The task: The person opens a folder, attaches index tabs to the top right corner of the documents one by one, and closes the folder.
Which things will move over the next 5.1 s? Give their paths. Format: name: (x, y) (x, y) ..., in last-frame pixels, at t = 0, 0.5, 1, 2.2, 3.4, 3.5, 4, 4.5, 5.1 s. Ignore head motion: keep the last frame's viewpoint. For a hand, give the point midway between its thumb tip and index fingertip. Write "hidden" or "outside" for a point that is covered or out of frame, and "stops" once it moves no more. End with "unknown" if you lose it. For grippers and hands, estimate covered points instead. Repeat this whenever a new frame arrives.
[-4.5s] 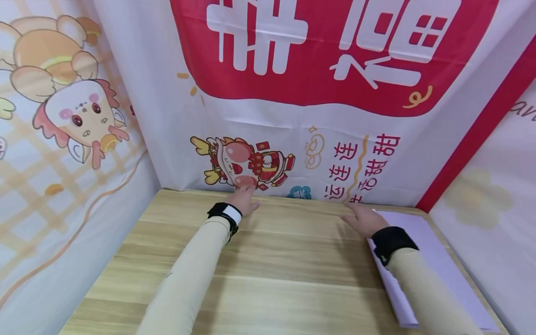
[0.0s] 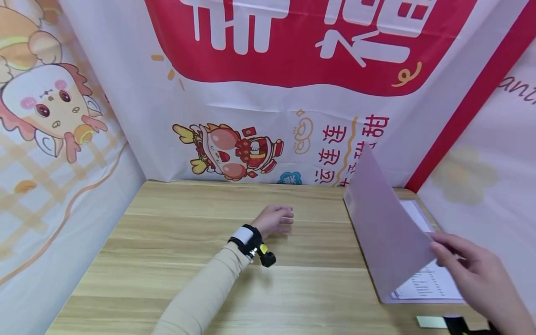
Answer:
purple folder with documents: (398, 242) (378, 247) (365, 246) (311, 256) (309, 259) (309, 258) (309, 258) (309, 258) (302, 258)
left hand: (287, 211) (244, 199) (216, 196) (224, 214) (229, 226) (230, 228) (236, 234) stops
right hand: (422, 241) (317, 254) (264, 274) (205, 311) (290, 239) (298, 238) (307, 241) (307, 245) (302, 243)

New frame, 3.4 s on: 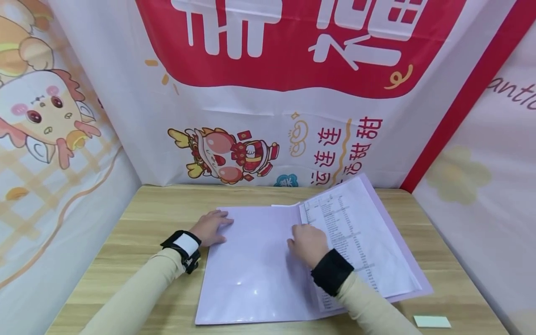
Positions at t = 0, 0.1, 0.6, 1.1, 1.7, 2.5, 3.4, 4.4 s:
purple folder with documents: (306, 261) (305, 260) (306, 260) (305, 261) (299, 260) (270, 271) (270, 271) (263, 268)
left hand: (226, 230) (226, 231) (233, 238) (238, 239) (234, 240) (206, 251) (213, 243) (290, 300)
right hand: (287, 241) (294, 240) (304, 243) (304, 247) (299, 245) (273, 260) (274, 260) (314, 265)

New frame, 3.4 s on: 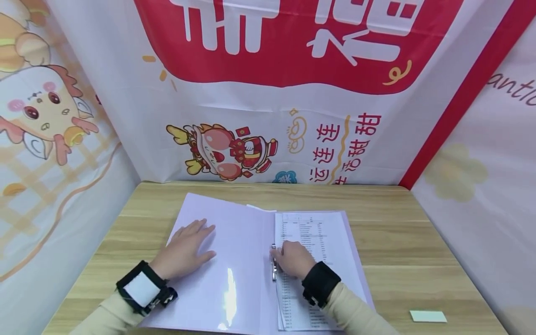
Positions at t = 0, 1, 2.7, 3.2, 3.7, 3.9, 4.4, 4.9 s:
pale green pad of index tabs: (428, 316) (428, 316) hidden hidden (421, 313) (416, 308) (392, 297) (348, 285)
left hand: (211, 239) (288, 296) (300, 319) unknown
right hand: (272, 256) (312, 261) unknown

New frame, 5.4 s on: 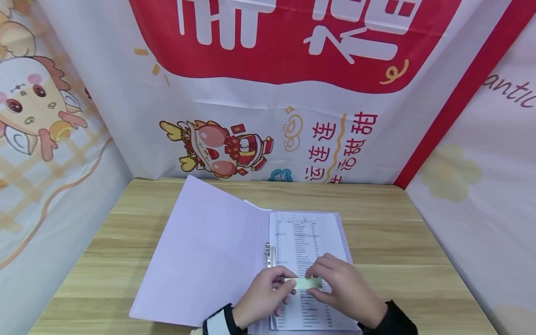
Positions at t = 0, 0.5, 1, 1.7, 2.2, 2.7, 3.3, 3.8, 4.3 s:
pale green pad of index tabs: (304, 283) (300, 283) (298, 282) (297, 281) (298, 286) (295, 284) (296, 287) (294, 286) (291, 286)
left hand: (294, 281) (291, 280) (288, 280) (289, 277) (291, 277) (288, 271) (294, 282) stops
right hand: (301, 287) (300, 286) (303, 283) (302, 276) (302, 275) (301, 273) (302, 273) (312, 279) (316, 278)

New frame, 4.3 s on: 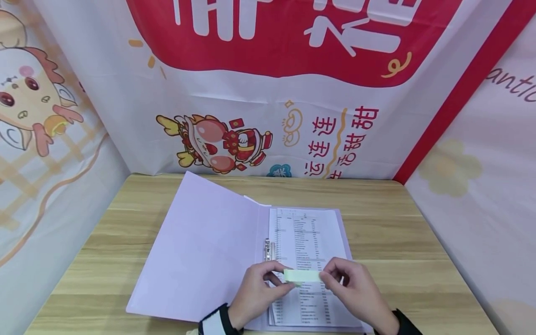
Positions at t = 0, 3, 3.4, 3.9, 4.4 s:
single pale green index tab: (302, 275) (328, 260) (339, 236) (346, 212) (339, 211)
left hand: (290, 279) outside (320, 252) (318, 201) (319, 223)
right hand: (316, 275) (339, 260) (349, 236) (354, 211) (346, 211)

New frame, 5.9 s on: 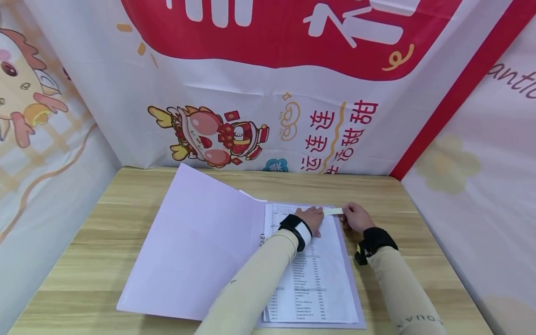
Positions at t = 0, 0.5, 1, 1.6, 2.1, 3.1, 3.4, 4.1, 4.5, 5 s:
single pale green index tab: (333, 211) (332, 213) (329, 212) stops
right hand: (339, 211) (340, 212) (338, 211) (323, 214) (328, 214) (327, 210) (330, 211) (324, 215) (331, 215) (331, 215)

